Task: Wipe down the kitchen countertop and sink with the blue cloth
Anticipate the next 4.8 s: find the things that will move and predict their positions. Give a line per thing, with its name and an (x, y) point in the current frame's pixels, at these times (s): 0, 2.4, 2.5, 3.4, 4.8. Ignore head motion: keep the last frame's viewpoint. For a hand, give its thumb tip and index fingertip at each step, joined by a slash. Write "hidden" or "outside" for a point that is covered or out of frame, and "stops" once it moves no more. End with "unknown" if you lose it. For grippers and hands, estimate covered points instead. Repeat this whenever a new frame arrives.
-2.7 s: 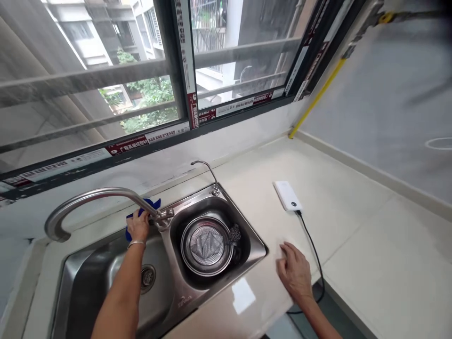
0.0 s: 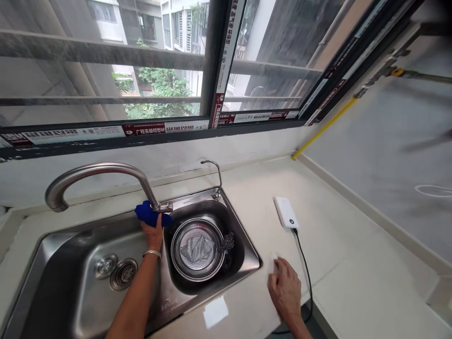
blue cloth: hidden hidden (92, 229) (109, 180) hidden

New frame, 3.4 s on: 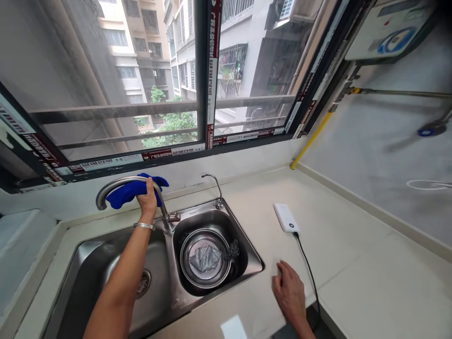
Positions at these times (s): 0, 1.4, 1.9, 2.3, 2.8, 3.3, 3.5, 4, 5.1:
blue cloth: (134, 190) hidden (145, 186) (175, 213) (176, 212) (177, 235) (177, 245) (182, 273) (191, 255)

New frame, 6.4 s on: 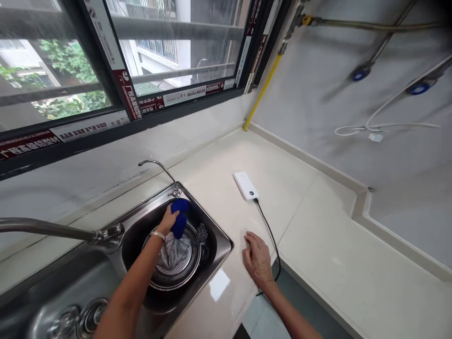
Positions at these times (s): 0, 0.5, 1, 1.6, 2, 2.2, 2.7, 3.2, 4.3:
blue cloth: (179, 216) (195, 265) (229, 303) (228, 240) (202, 217) (190, 206) (190, 209) (225, 249) (218, 213)
left hand: (180, 210)/(175, 204) (188, 243)/(197, 242) (229, 301)/(219, 261) outside unknown
right hand: (249, 249)/(244, 238) (250, 252)/(246, 240) (224, 289)/(216, 268) (234, 253)/(229, 242) (208, 228)/(202, 219) (195, 215)/(191, 206) (197, 215)/(191, 207) (233, 253)/(227, 246) (209, 242)/(195, 238)

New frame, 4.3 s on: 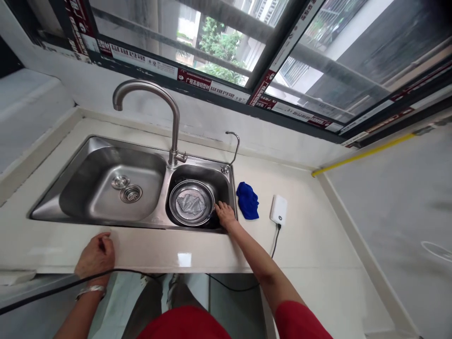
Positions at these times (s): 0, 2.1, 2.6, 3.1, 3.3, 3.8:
right hand: (222, 215)/(214, 204) (212, 219)/(214, 213) (209, 221)/(211, 215) unknown

